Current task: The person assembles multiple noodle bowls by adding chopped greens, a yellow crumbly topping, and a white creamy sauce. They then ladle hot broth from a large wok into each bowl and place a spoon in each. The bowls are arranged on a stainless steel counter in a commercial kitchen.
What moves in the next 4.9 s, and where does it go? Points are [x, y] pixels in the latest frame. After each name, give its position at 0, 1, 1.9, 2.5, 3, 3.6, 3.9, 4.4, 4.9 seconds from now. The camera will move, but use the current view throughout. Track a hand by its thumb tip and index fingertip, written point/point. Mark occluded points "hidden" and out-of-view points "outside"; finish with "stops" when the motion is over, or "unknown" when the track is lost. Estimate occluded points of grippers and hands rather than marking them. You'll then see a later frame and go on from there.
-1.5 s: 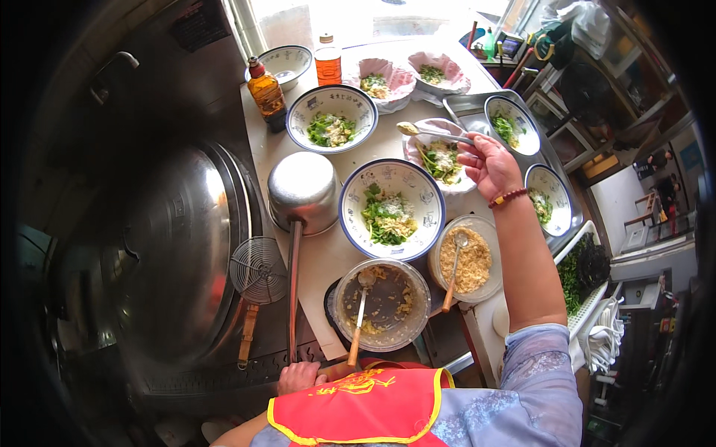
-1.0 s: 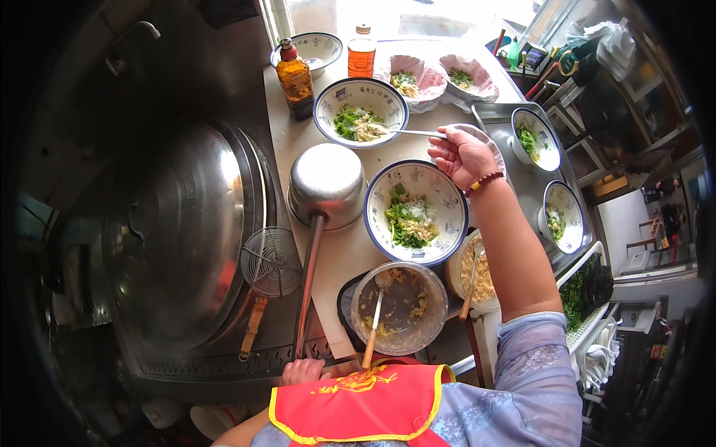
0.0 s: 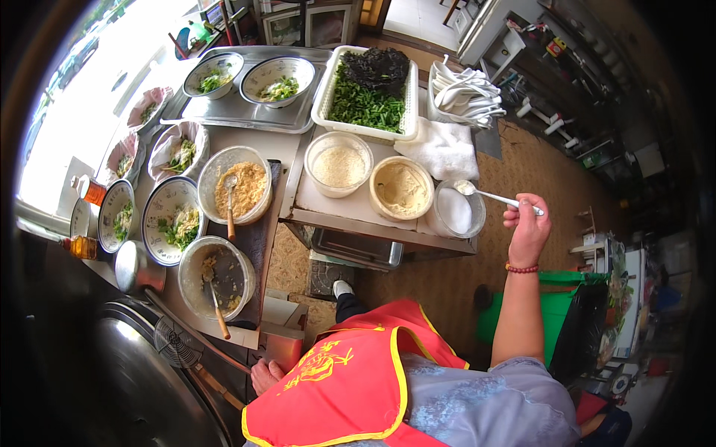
long metal seasoning spoon: [496, 198] [336, 91] [250, 71] [173, 94] [145, 138] [142, 178] [154, 145] [345, 111] [483, 209]
left hand: [273, 364]/[266, 362] [278, 365]/[270, 365] [290, 374]/[285, 374] [292, 371]/[284, 367] [298, 369]/[289, 367] [296, 369]/[285, 362] [291, 365]/[280, 363] [283, 366]/[274, 363] [271, 360]/[262, 358]
right hand: [519, 197]/[513, 194] [379, 92]/[371, 93] [274, 63]/[273, 65] [188, 81]/[188, 84] [155, 118]/[156, 122] [148, 153]/[148, 156] [170, 121]/[169, 125] [395, 89]/[385, 94] [505, 205]/[500, 205]

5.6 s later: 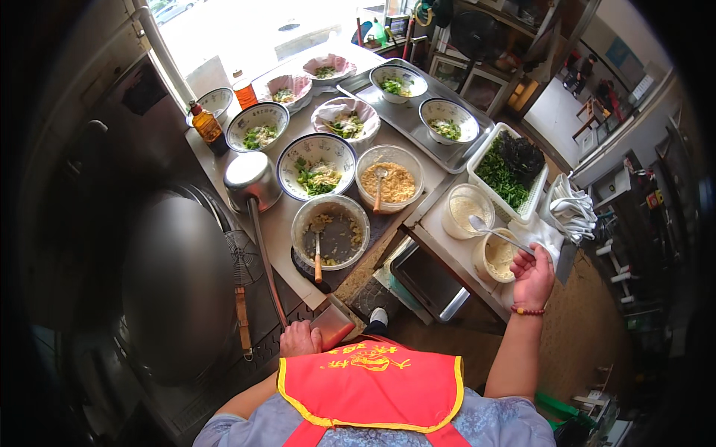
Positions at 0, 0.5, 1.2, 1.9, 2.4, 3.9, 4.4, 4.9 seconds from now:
long metal seasoning spoon: [500, 236] [423, 165] [475, 225] stops
dark dried seaweed sheet: [520, 155] [520, 155] [521, 148] [517, 157] [519, 160] [517, 148] [510, 176] [519, 156]
left hand: [317, 331]/[309, 325] [316, 334]/[307, 328] [298, 342]/[293, 335] [495, 170]/[503, 147] [501, 155]/[499, 152] [468, 127]/[463, 136] [454, 121]/[449, 110] [509, 169]/[505, 159]
right hand: [542, 248]/[533, 246] [450, 177]/[445, 172] [510, 159]/[522, 148] [524, 170]/[523, 161] [523, 155]/[527, 150] [465, 131]/[459, 131] [506, 168]/[511, 166] [520, 153]/[519, 155]

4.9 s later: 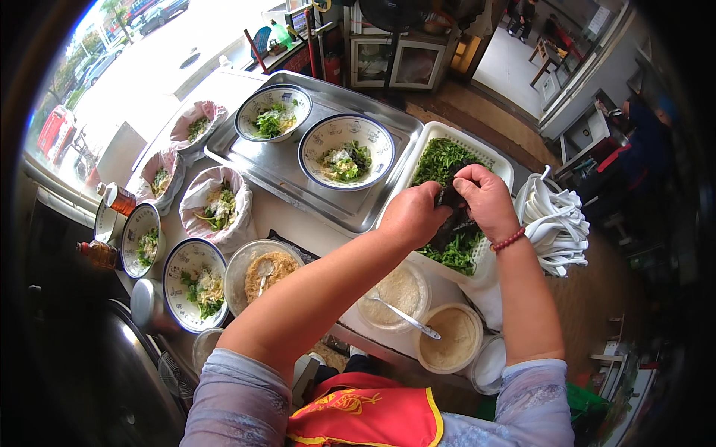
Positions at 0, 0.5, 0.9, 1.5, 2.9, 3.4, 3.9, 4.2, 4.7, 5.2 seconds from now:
dark dried seaweed sheet: [453, 207] [228, 230] [165, 272] [174, 303] [218, 210] [178, 233] [156, 250] [138, 282] [149, 258] [168, 269]
left hand: [445, 211]/[438, 191] [239, 216]/[243, 207] [178, 273]/[182, 260] [197, 258]/[202, 261] [219, 198]/[220, 199] [196, 213]/[203, 216] [168, 217]/[181, 220] [169, 229]/[178, 230] [172, 244]/[186, 246] [187, 265]/[199, 271]
right hand: [460, 179]/[459, 182] [347, 119]/[343, 116] [297, 99]/[296, 104] [208, 274]/[207, 269] [227, 174]/[232, 182] [203, 205]/[206, 201] [189, 222]/[191, 214] [177, 255]/[168, 233] [185, 229]/[187, 214] [209, 246]/[205, 240]

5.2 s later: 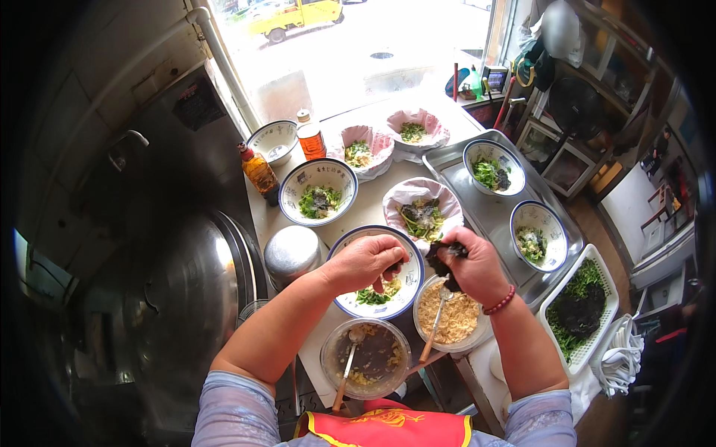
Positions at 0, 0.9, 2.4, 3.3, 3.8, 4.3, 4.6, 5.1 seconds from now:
dark dried seaweed sheet: [443, 259] [443, 218] [448, 240] [484, 245] [428, 303] [537, 313] [577, 308] [577, 308]
left hand: [406, 255]/[408, 265] [438, 191]/[438, 200] [455, 212]/[456, 222] [480, 273]/[476, 266] [445, 310]/[441, 319] [352, 267]/[353, 264] [339, 274]/[335, 278] [306, 305]/[308, 305]
right hand: [438, 253]/[438, 246] [450, 219]/[451, 213] [464, 229]/[469, 227] [488, 225]/[488, 233] [427, 328]/[429, 288] [556, 299]/[558, 293] [604, 332]/[602, 328] [627, 354]/[626, 350]

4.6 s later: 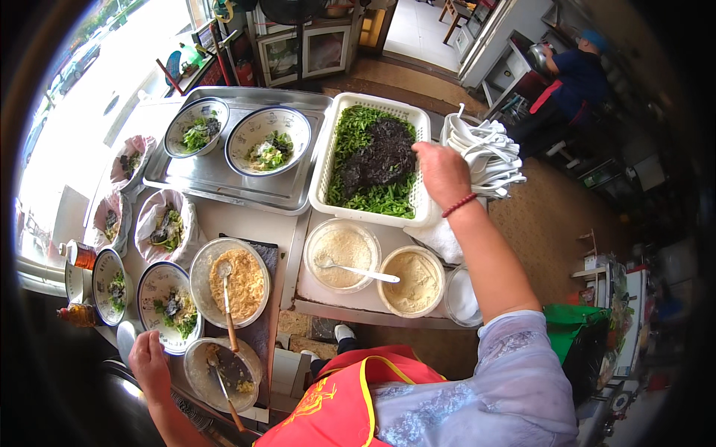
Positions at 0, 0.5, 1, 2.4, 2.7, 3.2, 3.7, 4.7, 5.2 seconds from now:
bunch of white soup spoons: hidden [487, 137] [488, 140] [240, 94] [223, 113] [205, 114] [119, 259] [183, 271] [176, 289]
large steel wok lid: [125, 408] [125, 408] [125, 408] [125, 408] [125, 408] [125, 408] [125, 408] [125, 408] outside
left hand: [155, 334]/[158, 337] [167, 373]/[169, 371] [167, 368]/[170, 366] [180, 409]/[182, 407] [180, 413]/[181, 410] [179, 407]/[179, 404] [192, 425]/[189, 422] outside [143, 444]/[134, 442]
right hand: [425, 154]/[419, 153] [488, 148]/[483, 146] [493, 153]/[491, 151] [252, 103]/[252, 95] [246, 102]/[243, 99] [228, 110]/[224, 106] [128, 258]/[129, 256] [183, 235]/[171, 225] outside/[257, 436]

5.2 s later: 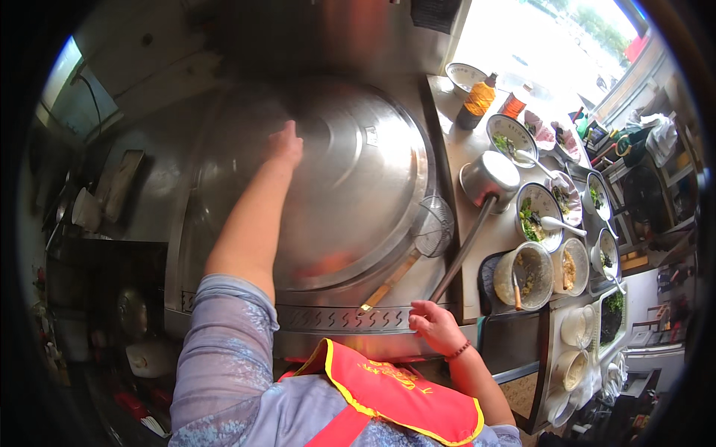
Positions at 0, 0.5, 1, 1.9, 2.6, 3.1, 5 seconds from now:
large steel wok lid: [304, 179] [231, 201] [182, 204] [171, 213] stops
wire skimmer with wooden handle: [425, 240] [425, 240] [431, 202] [439, 123] [354, 26] [320, 8] [272, 189]
left hand: [301, 138]/[295, 124] [214, 160]/[212, 156] [173, 183]/[159, 180] [244, 324]/[242, 319] [244, 323]/[241, 318] [245, 321]/[243, 317] [281, 278]/[301, 268]
right hand: [416, 320]/[418, 309] [391, 296]/[397, 293] [399, 294]/[396, 301] [433, 159]/[429, 158] [359, 92]/[364, 89] [317, 100]/[330, 78] [304, 279]/[305, 282]

